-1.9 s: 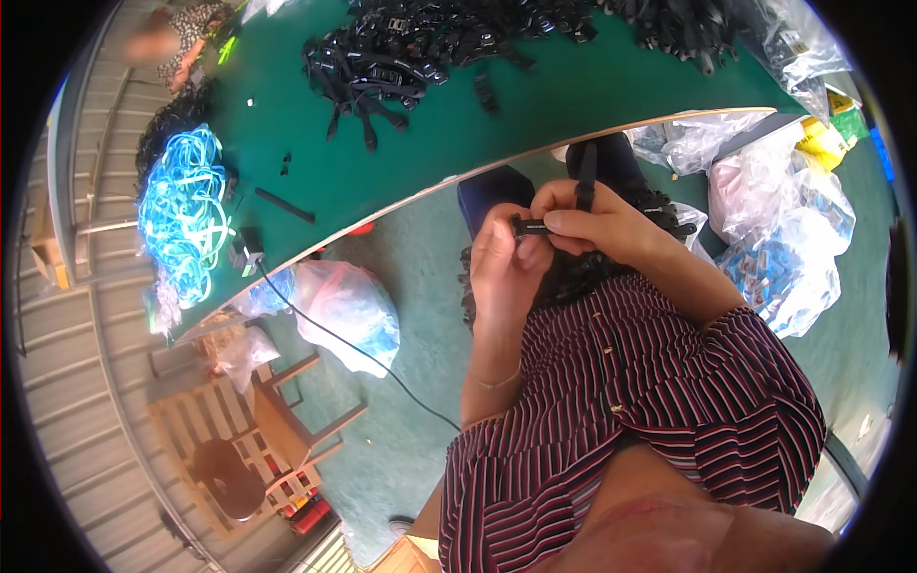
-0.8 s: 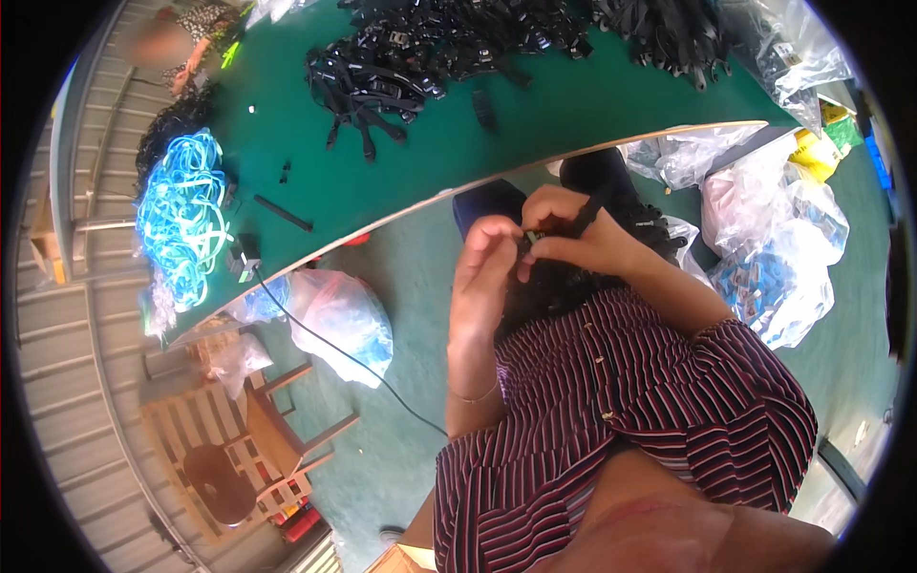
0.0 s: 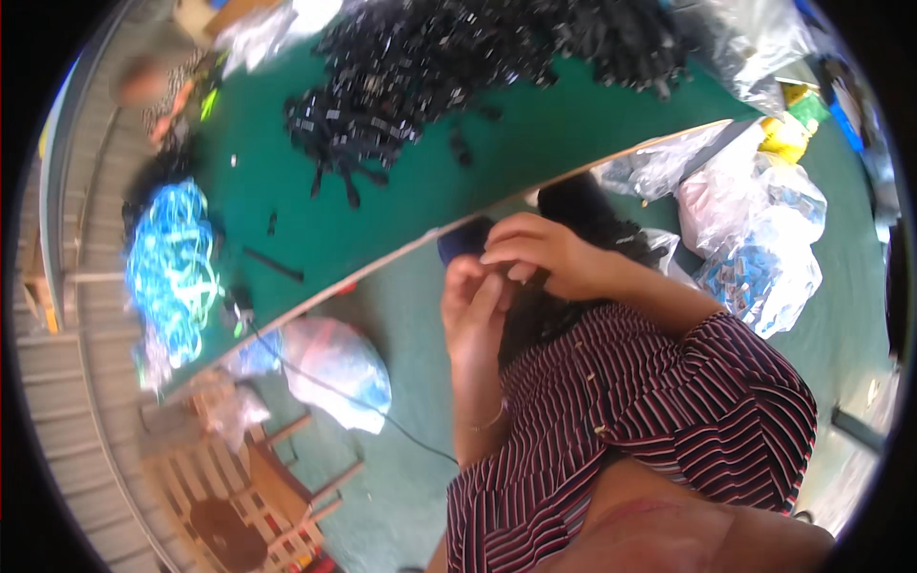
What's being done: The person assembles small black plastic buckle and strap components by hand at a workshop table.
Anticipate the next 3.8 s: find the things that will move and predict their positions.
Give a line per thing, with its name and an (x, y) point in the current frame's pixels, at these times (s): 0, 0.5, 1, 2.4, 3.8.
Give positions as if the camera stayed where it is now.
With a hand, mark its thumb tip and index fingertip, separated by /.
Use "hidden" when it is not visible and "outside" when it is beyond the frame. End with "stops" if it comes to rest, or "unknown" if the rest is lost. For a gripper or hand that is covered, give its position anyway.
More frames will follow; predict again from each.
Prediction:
black strap with buckle: (502, 268) (521, 282) (537, 318) (471, 246) (500, 272)
left hand: (498, 274)/(486, 268) (514, 303)/(518, 299) (501, 321)/(523, 313) (458, 276)/(461, 261) (475, 280)/(492, 279)
right hand: (518, 271)/(501, 258) (518, 296)/(527, 300) (542, 306)/(562, 311) (508, 259)/(500, 257) (512, 272)/(508, 264)

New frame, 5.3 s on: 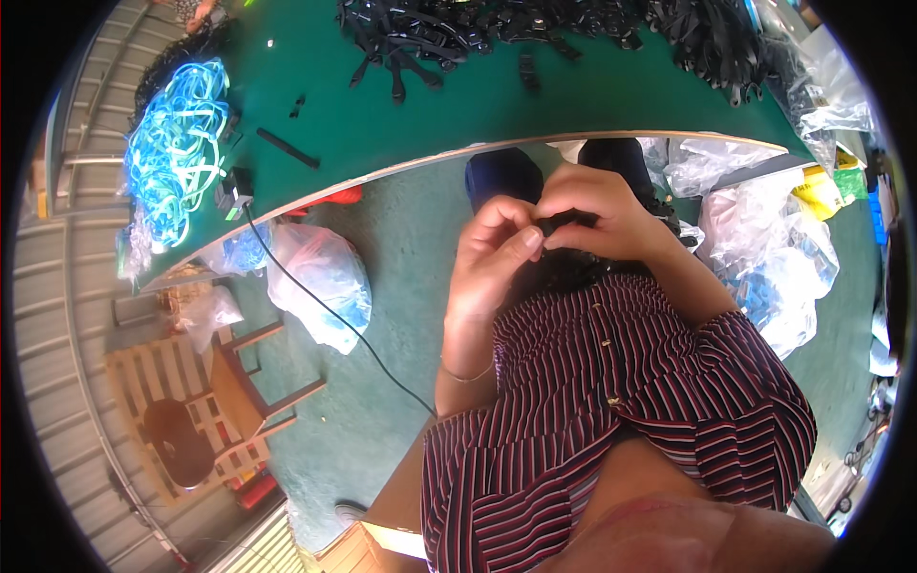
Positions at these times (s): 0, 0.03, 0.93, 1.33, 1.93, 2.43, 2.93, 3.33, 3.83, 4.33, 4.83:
black strap with buckle: (553, 222) (554, 221) (581, 258) (568, 212) (566, 210) (577, 242) hidden hidden hidden hidden hidden
black webbing strap: hidden hidden hidden hidden hidden hidden hidden (695, 57) (572, 147) (546, 165) (602, 147)
black buckle piece: hidden hidden hidden hidden hidden hidden hidden (412, 73) (459, 116) (558, 207) (490, 171)
left hand: (532, 227)/(528, 223) (534, 226)/(530, 220) (560, 256)/(564, 271) (549, 213)/(561, 222) (533, 221)/(551, 219) (505, 302)/(504, 279) (499, 267)/(488, 248) (436, 84)/(412, 91) (472, 126)/(469, 129) (571, 213)/(564, 205) (519, 159)/(507, 146)
right hand: (550, 239)/(544, 211) (550, 240)/(544, 212) (600, 249)/(607, 262) (570, 234)/(562, 200) (586, 215)/(580, 191) (652, 224)/(651, 211) (714, 39)/(720, 39) (695, 30)/(685, 28) (575, 120)/(554, 126) (560, 139)/(527, 143) (588, 117)/(567, 118)

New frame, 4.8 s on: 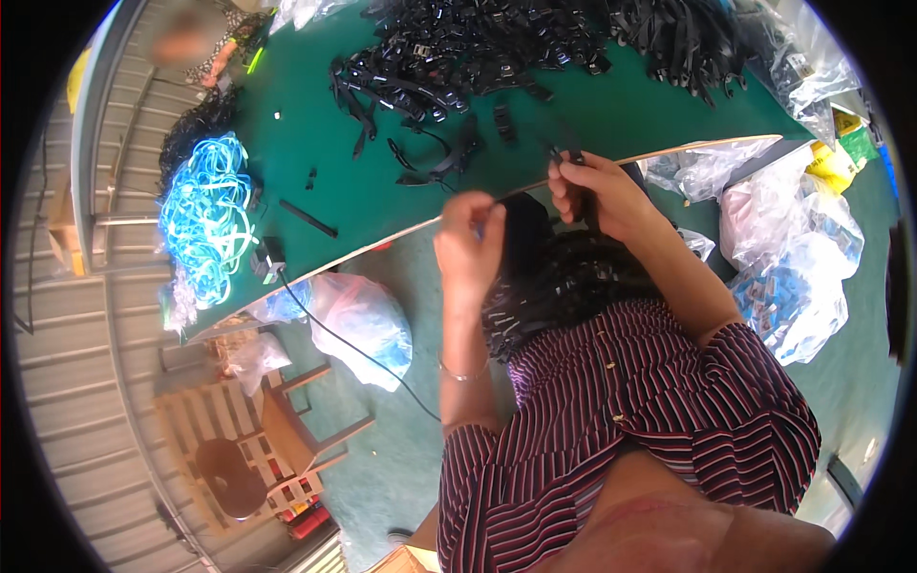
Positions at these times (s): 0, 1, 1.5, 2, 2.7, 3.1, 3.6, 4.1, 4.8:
black webbing strap: (582, 186) (568, 195) (554, 245) (556, 238) (571, 241) (561, 220) (556, 240) (563, 242) (537, 254)
black buckle piece: (483, 226) (512, 222) (504, 245) (510, 240) (540, 254) (528, 257) (529, 280) (539, 262) (528, 278)
left hand: (508, 211)/(495, 201) (488, 215)/(523, 213) (475, 246)/(517, 259) (478, 243)/(522, 257) (537, 251)/(536, 248) (514, 256)/(518, 245) (504, 278)/(520, 275) (522, 268)/(535, 256) (539, 275)/(529, 267)
right hand: (564, 160)/(545, 164) (564, 210)/(548, 212) (558, 241)/(536, 220) (561, 242)/(542, 214) (563, 245)/(563, 234) (545, 250)/(536, 238) (549, 274)/(538, 260) (547, 277)/(540, 249) (547, 270)/(559, 268)

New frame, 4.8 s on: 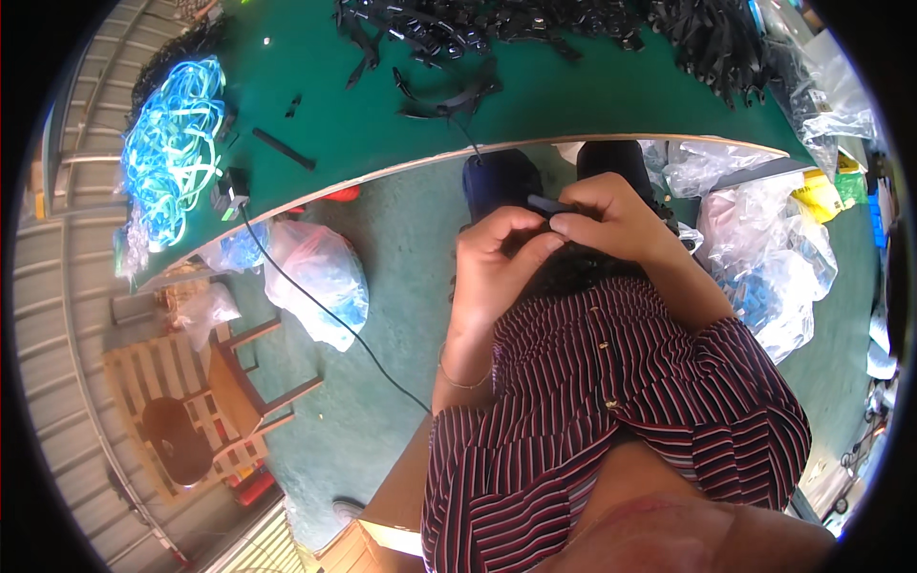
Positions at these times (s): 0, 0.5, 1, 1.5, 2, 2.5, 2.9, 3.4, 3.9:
black webbing strap: (550, 209) (578, 252) (582, 205) (571, 197) (543, 187) (557, 214) (563, 218) (553, 227) (546, 219)
black buckle piece: (536, 233) (558, 260) (552, 217) (538, 215) (481, 203) (538, 219) (541, 218) (538, 227) (531, 220)
left hand: (550, 232)/(540, 222) (553, 258)/(549, 259) (544, 215)/(554, 218) (521, 219)/(538, 213) (472, 205)/(499, 200) (517, 220)/(537, 224) (512, 213)/(541, 234) (510, 220)/(542, 243) (521, 218)/(531, 221)
right hand: (559, 228)/(570, 228) (599, 245)/(599, 260) (564, 235)/(555, 206) (558, 226)/(548, 198) (559, 192)/(543, 195) (568, 201)/(554, 209) (564, 213)/(556, 220) (558, 216)/(555, 225) (550, 222)/(553, 209)

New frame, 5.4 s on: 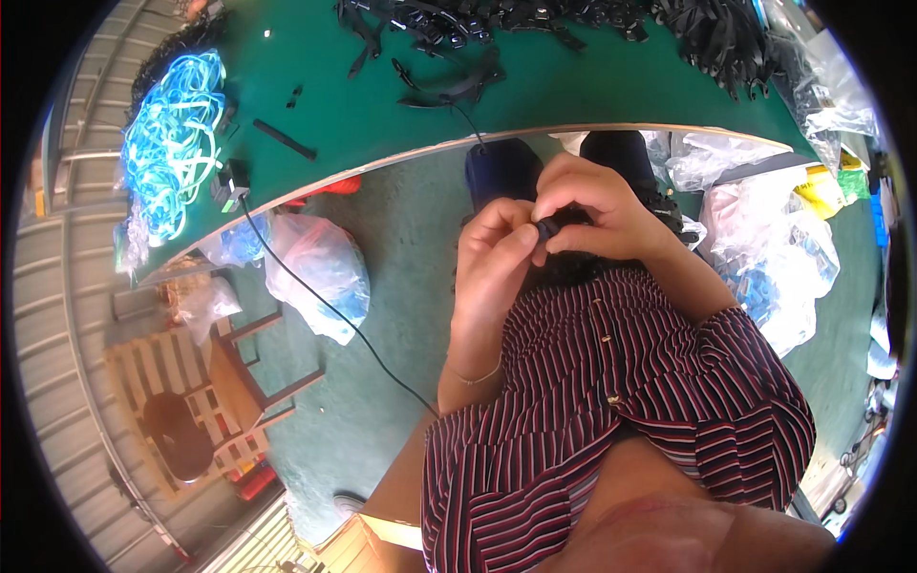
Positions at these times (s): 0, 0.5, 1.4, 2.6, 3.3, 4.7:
black webbing strap: (565, 218) (572, 212) (579, 258) (591, 195) hidden hidden
black buckle piece: (545, 229) (551, 225) (567, 259) (565, 210) hidden hidden
left hand: (528, 229)/(527, 235) (536, 227)/(533, 232) (571, 265)/(558, 259) (551, 226)/(560, 220) (489, 305)/(485, 277) (441, 10)/(445, 7)
right hand: (552, 248)/(545, 215) (558, 246)/(553, 210) (588, 248)/(602, 261) (587, 216)/(578, 187) (711, 99)/(719, 92) (589, 91)/(568, 72)

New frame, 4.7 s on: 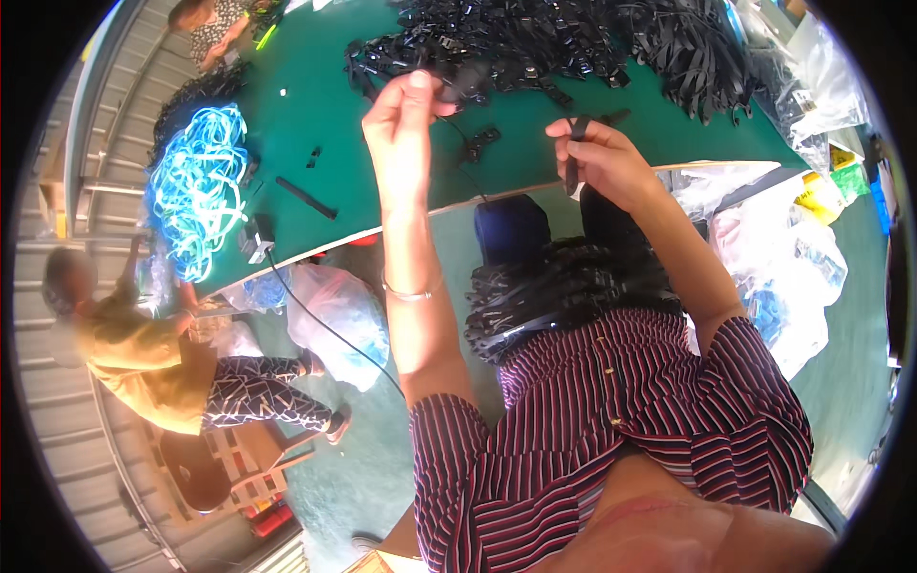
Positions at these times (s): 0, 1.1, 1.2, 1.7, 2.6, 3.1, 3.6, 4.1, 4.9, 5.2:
black webbing strap: (575, 152) (620, 196) (613, 196) (606, 192) (579, 227) (596, 226) (584, 245) (568, 254) (581, 247) (586, 253)
black buckle piece: (480, 142) (480, 142) (482, 137) (513, 156) (530, 254) (553, 248) (557, 251) (546, 264) (559, 267) (566, 260)
left hand: (438, 87)/(441, 83) (542, 204)/(538, 187) (490, 150)/(479, 142) (519, 166)/(509, 156) (503, 246)/(535, 242) (518, 247)/(552, 240) (546, 252)/(542, 244) (533, 258)/(539, 250) (540, 275)/(536, 279) (549, 269)/(545, 272)
right hand: (574, 146)/(554, 131) (620, 177)/(601, 178) (612, 185)/(591, 190) (593, 195)/(575, 192) (566, 249)/(550, 244) (581, 243)/(566, 235) (577, 244)/(580, 246) (555, 271)/(551, 250) (565, 269)/(561, 258) (568, 273)/(568, 253)

